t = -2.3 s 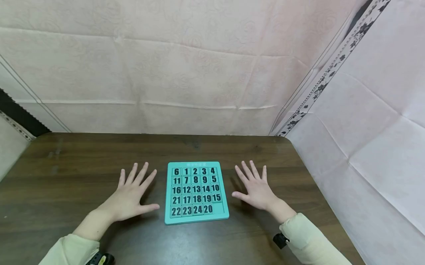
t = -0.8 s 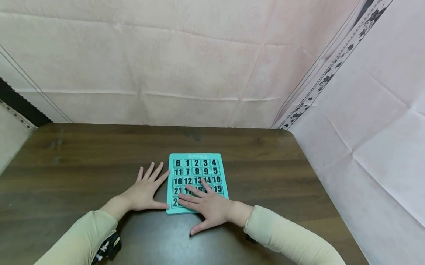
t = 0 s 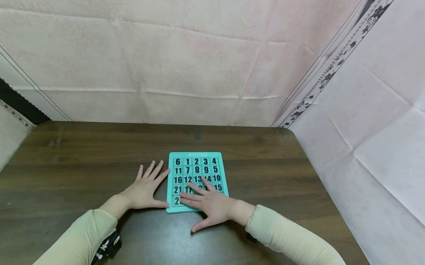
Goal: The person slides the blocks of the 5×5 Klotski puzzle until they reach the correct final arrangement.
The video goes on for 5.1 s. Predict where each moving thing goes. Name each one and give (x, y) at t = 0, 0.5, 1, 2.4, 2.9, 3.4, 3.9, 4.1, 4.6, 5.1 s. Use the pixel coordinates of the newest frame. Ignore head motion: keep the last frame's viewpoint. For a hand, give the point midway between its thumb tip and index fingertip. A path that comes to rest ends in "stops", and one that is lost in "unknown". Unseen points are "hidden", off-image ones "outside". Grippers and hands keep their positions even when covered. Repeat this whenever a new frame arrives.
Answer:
teal number 21 tile: (178, 190) (178, 190) (178, 190) hidden hidden hidden (178, 200) stops

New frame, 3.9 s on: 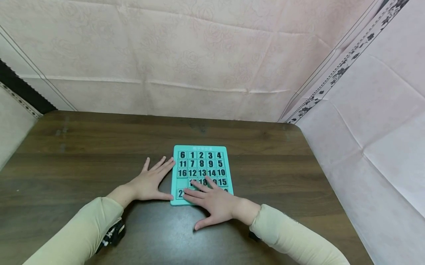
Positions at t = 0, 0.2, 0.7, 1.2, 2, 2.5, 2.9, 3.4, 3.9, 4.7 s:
teal number 16 tile: (182, 173) (182, 173) (183, 173) hidden hidden (182, 183) stops
right hand: (187, 210) (187, 203) (185, 186) unknown

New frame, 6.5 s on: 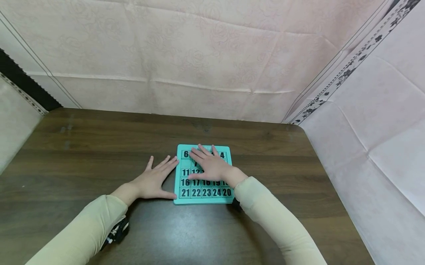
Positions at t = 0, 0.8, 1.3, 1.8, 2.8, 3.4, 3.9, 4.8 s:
teal number 6 tile: (186, 155) (186, 156) hidden hidden (186, 163) stops
teal number 1 tile: (196, 154) (196, 154) (196, 154) (196, 154) (196, 154) (196, 154) (192, 154) (186, 154)
teal number 2 tile: (205, 154) (205, 154) (205, 154) (205, 154) (205, 154) (205, 154) (202, 155) (195, 155)
teal number 3 tile: (214, 155) (214, 155) (214, 155) (214, 155) (214, 155) (214, 155) (211, 155) (205, 155)
teal number 4 tile: (222, 155) (222, 155) (222, 155) (222, 155) (222, 155) hidden hidden (213, 154)

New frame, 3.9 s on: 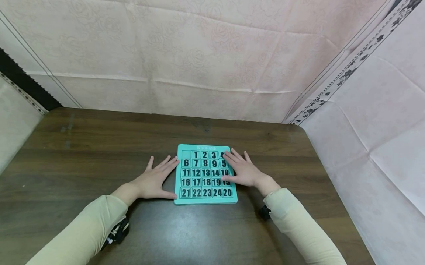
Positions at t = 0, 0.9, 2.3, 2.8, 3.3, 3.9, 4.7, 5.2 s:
teal number 5 tile: (224, 164) hidden (224, 161) (223, 158) stops

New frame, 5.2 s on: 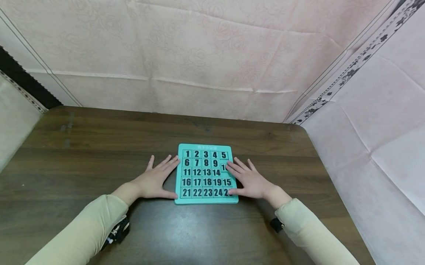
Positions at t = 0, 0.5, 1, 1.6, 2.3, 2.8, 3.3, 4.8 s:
teal number 15 tile: (227, 182) (227, 182) (227, 182) (227, 182) (227, 181) (226, 179) hidden (226, 173)

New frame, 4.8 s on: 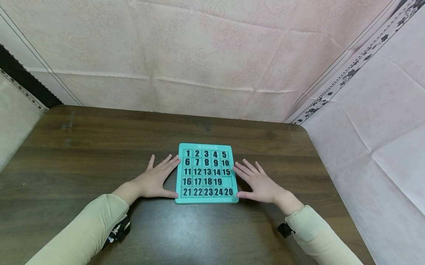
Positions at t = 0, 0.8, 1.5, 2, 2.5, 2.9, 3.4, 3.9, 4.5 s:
teal number 20 tile: (228, 191) (228, 191) (228, 192) (228, 189) (228, 188) (228, 186) (228, 183) stops

